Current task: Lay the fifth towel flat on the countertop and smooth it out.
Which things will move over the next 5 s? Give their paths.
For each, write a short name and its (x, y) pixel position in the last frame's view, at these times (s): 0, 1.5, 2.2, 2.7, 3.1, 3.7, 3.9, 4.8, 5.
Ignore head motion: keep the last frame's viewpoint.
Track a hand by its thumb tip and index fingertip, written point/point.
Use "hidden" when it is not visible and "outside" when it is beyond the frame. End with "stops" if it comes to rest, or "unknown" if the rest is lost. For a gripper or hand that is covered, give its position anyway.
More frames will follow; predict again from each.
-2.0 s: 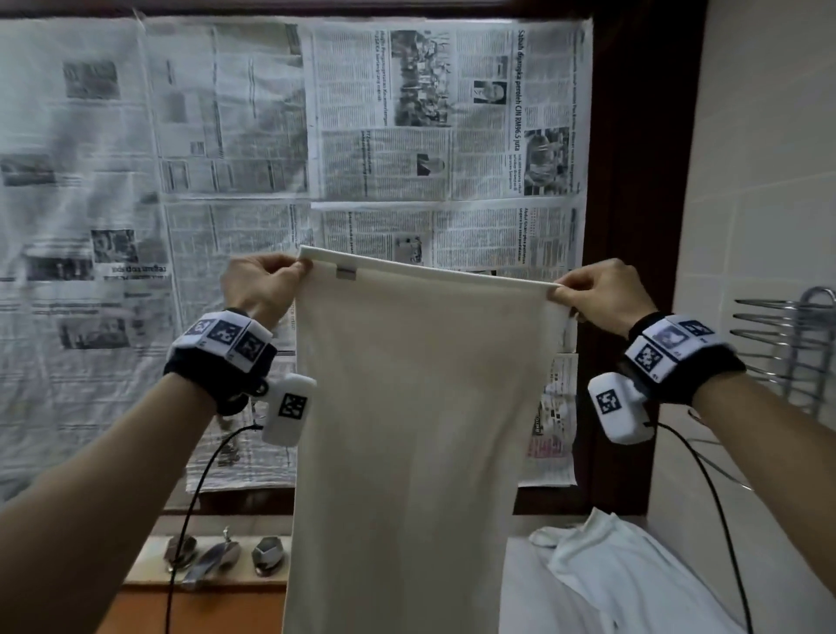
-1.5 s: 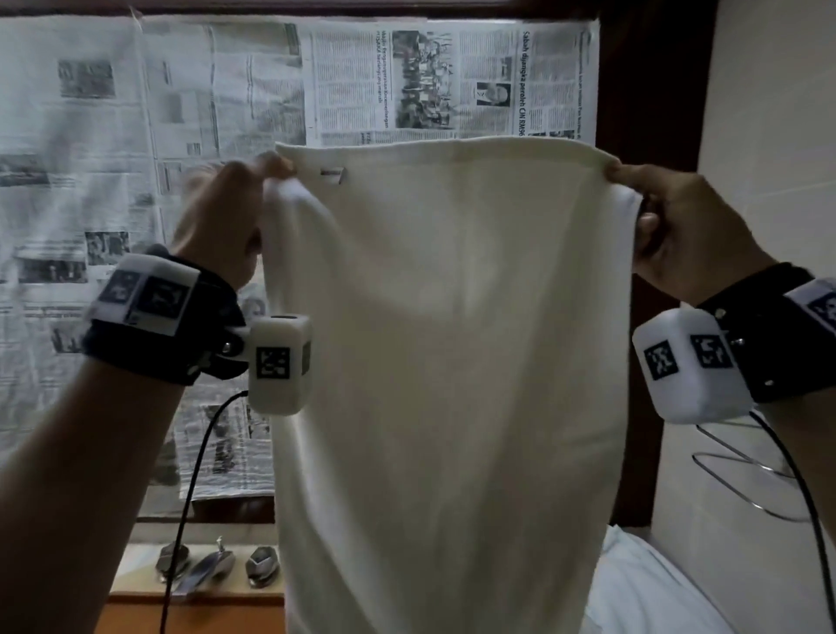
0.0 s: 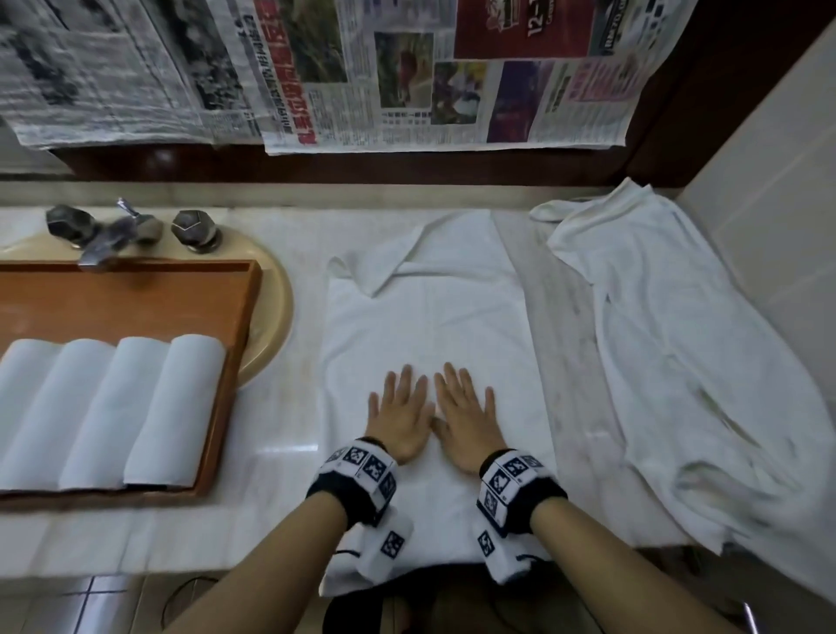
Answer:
left hand: (419, 396)/(406, 365) (328, 475)/(310, 503) (318, 482)/(302, 482) (343, 456)/(311, 427) (355, 412)/(321, 394) (423, 370)/(421, 343) (378, 362)/(367, 333) (439, 310)/(431, 291) (408, 266)/(389, 250)
right hand: (436, 410)/(444, 369) (414, 474)/(429, 426) (413, 473)/(428, 426) (511, 451)/(540, 419) (509, 416)/(541, 390) (457, 371)/(458, 336) (471, 368)/(483, 335) (454, 311)/(462, 281) (455, 312)/(464, 281)

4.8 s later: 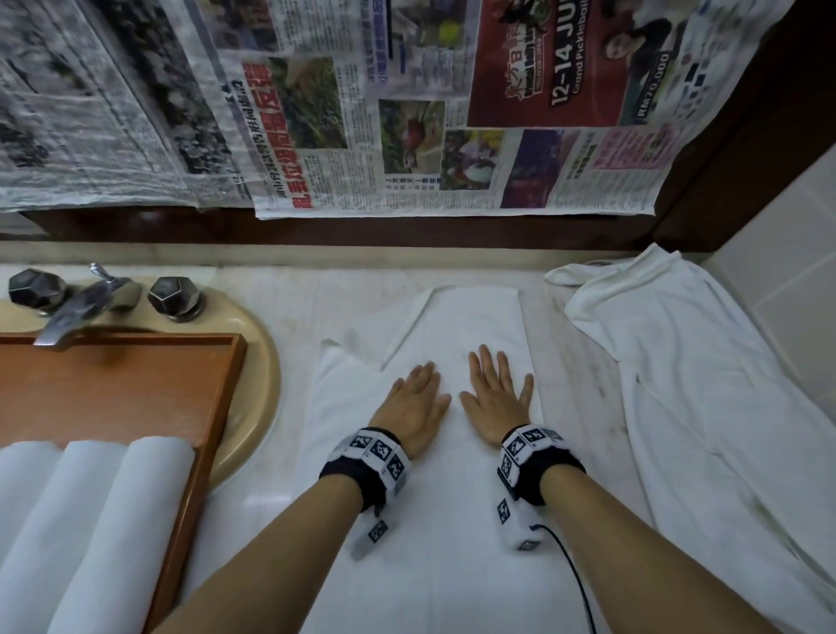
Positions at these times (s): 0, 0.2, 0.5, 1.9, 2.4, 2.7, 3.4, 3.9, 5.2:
left hand: (447, 397)/(438, 369) (412, 340)/(390, 319) (442, 338)/(440, 325) (370, 310)/(340, 287) (354, 377)/(327, 352) (375, 445)/(362, 406) (409, 577)/(403, 518) (404, 615)/(391, 544) (365, 526)/(334, 491)
right hand: (464, 392)/(472, 356) (464, 393)/(474, 355) (446, 361)/(451, 328) (478, 316)/(501, 293) (499, 407)/(517, 373) (492, 460)/(507, 419) (432, 601)/(437, 534) (434, 631)/(433, 564) (508, 527)/(537, 483)

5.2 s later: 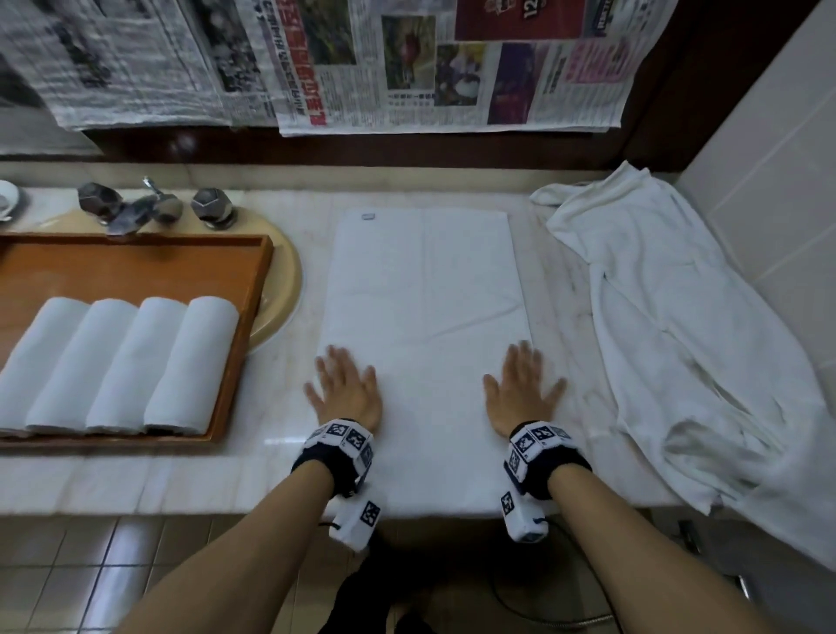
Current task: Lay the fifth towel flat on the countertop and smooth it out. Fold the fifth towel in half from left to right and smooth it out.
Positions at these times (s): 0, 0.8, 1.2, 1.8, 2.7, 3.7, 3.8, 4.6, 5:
white hand towel: (428, 350) (428, 350) (428, 350) (428, 350) (431, 347) (420, 336) (409, 336) (389, 347) (390, 345)
left hand: (373, 371)/(348, 350) (369, 312)/(344, 298) (378, 296)/(356, 279) (438, 260)/(432, 242) (376, 256)/(360, 231) (443, 257)/(439, 273) (432, 250)/(429, 266) (334, 268)/(334, 284) (329, 271)/(330, 286)
right hand: (488, 378)/(513, 349) (469, 324)/(496, 303) (480, 314)/(508, 294) (443, 269)/(447, 243) (485, 204)/(486, 208) (436, 173)/(431, 176) (430, 168)/(422, 173) (380, 212)/(370, 207) (373, 205)/(374, 205)

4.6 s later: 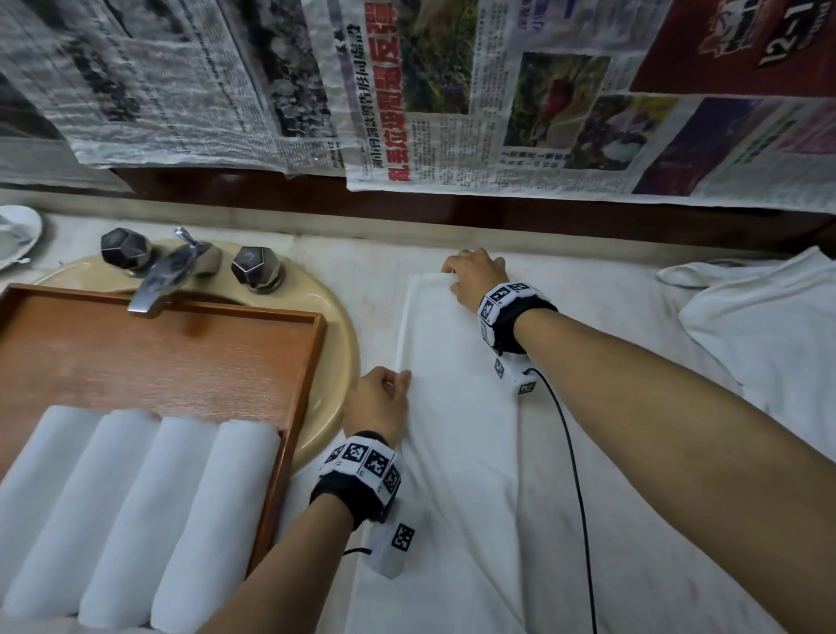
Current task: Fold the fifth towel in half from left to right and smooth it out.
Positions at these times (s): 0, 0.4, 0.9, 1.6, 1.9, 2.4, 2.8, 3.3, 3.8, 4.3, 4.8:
white hand towel: (455, 451) (455, 448) (453, 442) (447, 436) (457, 470) (452, 487) (449, 498) (448, 507) (444, 505) (444, 521) (442, 524)
left hand: (401, 367)/(399, 386) (393, 369)/(393, 384) (393, 368)/(389, 392) (395, 368)/(384, 381) (442, 477)/(454, 465) (443, 633)/(465, 629) outside outside outside outside outside
right hand: (459, 282)/(446, 272) (451, 272)/(451, 269) (440, 325)/(433, 287) (486, 381)/(505, 339) (485, 503)/(485, 473) (489, 576)/(490, 469) (491, 569)/(491, 484) (494, 562)/(493, 489) (495, 564)/(501, 493) (505, 623)/(522, 626) outside/(516, 617)

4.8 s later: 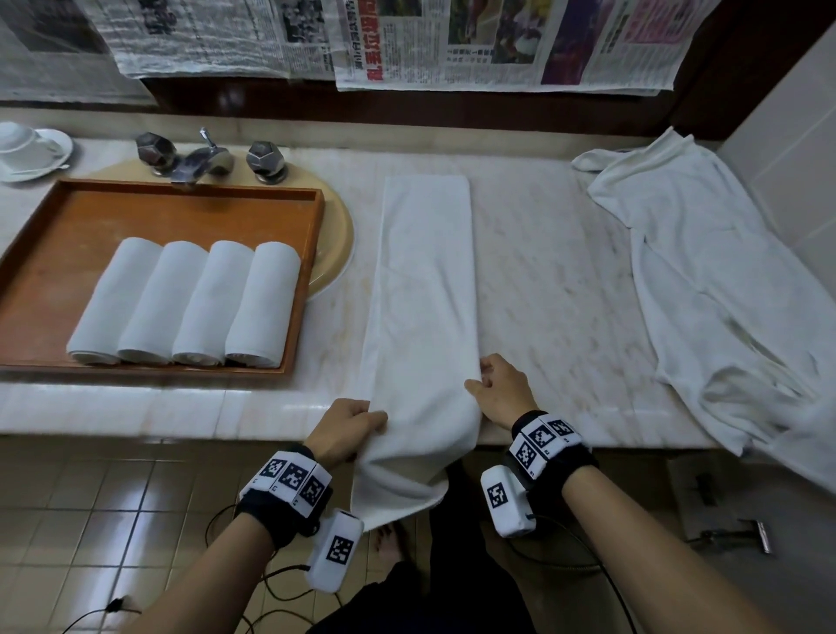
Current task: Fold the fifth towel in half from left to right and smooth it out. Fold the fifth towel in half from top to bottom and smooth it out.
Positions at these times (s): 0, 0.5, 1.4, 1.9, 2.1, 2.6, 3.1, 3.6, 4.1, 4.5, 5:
white hand towel: (423, 327) (426, 327) (427, 329) (430, 327) (428, 325) (431, 326) (429, 332) (426, 331) (426, 331) (426, 331) (424, 295)
left hand: (380, 428)/(374, 434) (376, 415)/(365, 432) (368, 416)/(358, 435) (365, 408)/(359, 421) (364, 403)/(358, 408) (365, 368)/(364, 375) (368, 344)/(350, 334) (416, 278)/(385, 262) (413, 240)/(395, 224) (417, 256)/(407, 228) (420, 196)/(413, 171)
right hand: (469, 382)/(478, 369) (395, 376)/(370, 379) (378, 339)/(365, 348) (378, 345)/(367, 346) (382, 330)/(367, 332) (389, 299)/(369, 307) (395, 303)/(389, 272) (445, 295)/(461, 266) (447, 279)/(453, 240) (446, 257)/(460, 231) (454, 198)/(464, 175)

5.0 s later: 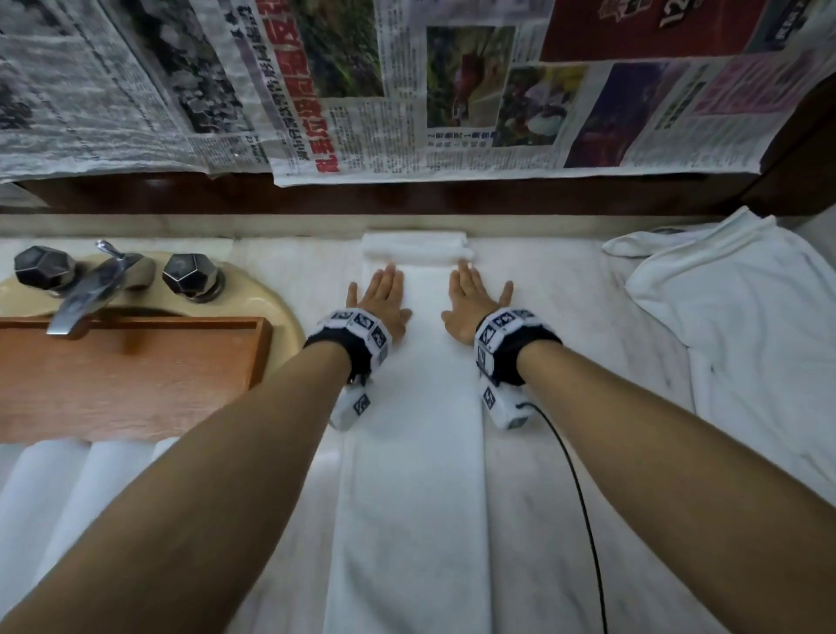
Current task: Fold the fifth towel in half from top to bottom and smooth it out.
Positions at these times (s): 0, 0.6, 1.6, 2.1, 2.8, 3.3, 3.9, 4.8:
white hand towel: (415, 399) (418, 430) (420, 427) (418, 424) (419, 398) (413, 385) (415, 395) (415, 406)
left hand: (401, 311)/(393, 273) (420, 486)/(402, 433) (341, 571)/(333, 540) (339, 576)/(320, 539) (380, 513)/(378, 456) (420, 529)/(437, 488) (415, 522)/(437, 486) outside
right hand: (447, 314)/(459, 276) (439, 509)/(456, 450) (383, 532)/(346, 513) (351, 508)/(345, 512) (433, 521)/(440, 454) (475, 528)/(466, 526) outside outside

